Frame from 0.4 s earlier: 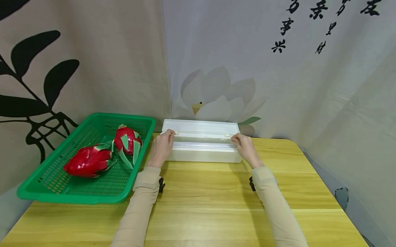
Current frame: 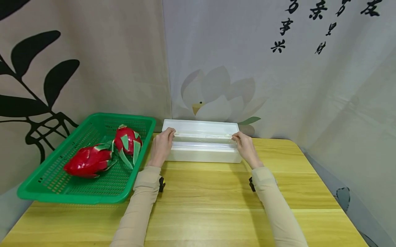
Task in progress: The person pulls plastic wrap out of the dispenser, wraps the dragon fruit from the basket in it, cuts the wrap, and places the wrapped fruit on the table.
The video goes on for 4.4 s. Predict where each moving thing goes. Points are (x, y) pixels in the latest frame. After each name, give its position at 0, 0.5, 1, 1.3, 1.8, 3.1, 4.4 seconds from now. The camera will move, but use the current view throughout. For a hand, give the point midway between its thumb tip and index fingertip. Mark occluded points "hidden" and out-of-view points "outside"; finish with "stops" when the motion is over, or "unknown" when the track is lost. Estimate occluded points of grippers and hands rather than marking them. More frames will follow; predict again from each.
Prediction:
clear plastic wrap sheet: (203, 138) (203, 137) (203, 137) (203, 136) (204, 134) (204, 130) (204, 125)
left hand: (172, 132) (170, 131) (170, 128) (169, 127) (168, 124) (167, 117) (165, 109)
right hand: (229, 137) (229, 136) (229, 134) (230, 132) (232, 130) (237, 123) (240, 114)

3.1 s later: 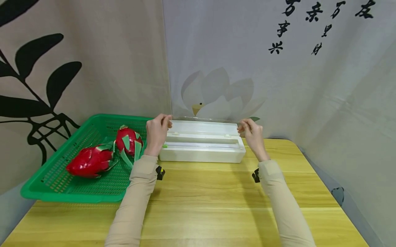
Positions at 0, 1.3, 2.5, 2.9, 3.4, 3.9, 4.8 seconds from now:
clear plastic wrap sheet: (204, 130) (205, 125) (206, 122) (206, 121) (206, 119) (205, 117) (206, 113)
left hand: (168, 117) (165, 109) (164, 101) (164, 98) (163, 96) (161, 93) (161, 85)
right hand: (236, 123) (239, 114) (242, 106) (244, 104) (245, 101) (247, 98) (250, 91)

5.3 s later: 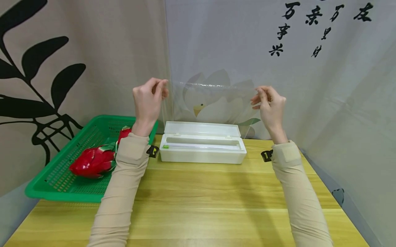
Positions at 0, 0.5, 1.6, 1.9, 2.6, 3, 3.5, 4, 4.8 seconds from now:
clear plastic wrap sheet: (207, 113) (207, 112) (207, 108) (208, 107) (210, 105) (211, 104) (210, 109) (211, 124) (209, 163)
left hand: (163, 83) (162, 81) (161, 74) (161, 72) (164, 68) (163, 66) (161, 76) (157, 108) (148, 178)

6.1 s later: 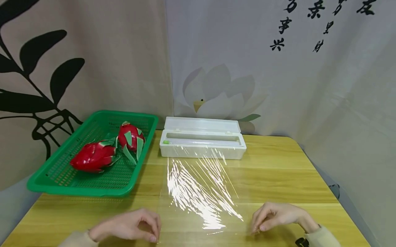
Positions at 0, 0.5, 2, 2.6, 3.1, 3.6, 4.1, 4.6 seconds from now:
left hand: (152, 240) (153, 245) outside (162, 242) (146, 172) (116, 146) (107, 152) (105, 154)
right hand: (253, 231) (251, 233) (235, 229) stops

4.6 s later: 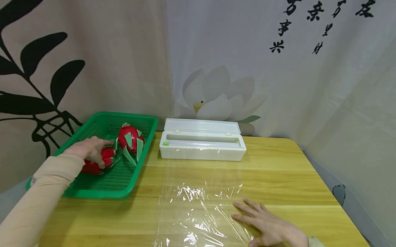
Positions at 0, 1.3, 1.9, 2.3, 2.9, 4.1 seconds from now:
red dragon fruit with green leaves: (95, 158) (91, 141) (109, 135) (121, 135) (146, 141) (197, 189)
left hand: (105, 155) (101, 137) (115, 136) (128, 139) (150, 149) (199, 200)

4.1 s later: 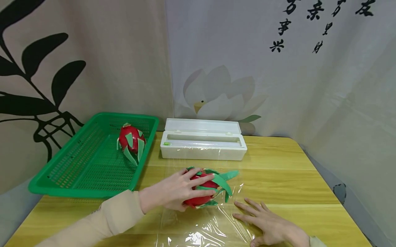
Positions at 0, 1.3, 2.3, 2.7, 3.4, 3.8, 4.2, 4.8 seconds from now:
clear plastic wrap sheet: (203, 200) (203, 200) (203, 200) (203, 200) (203, 200) (204, 201) (204, 197) (205, 189)
red dragon fruit with green leaves: (198, 189) (212, 206) stops
left hand: (200, 200) (210, 215) (190, 206) (178, 222) outside outside outside (178, 204)
right hand: (236, 229) (237, 228) (245, 225) (246, 225) outside (244, 245) (243, 223) (234, 206)

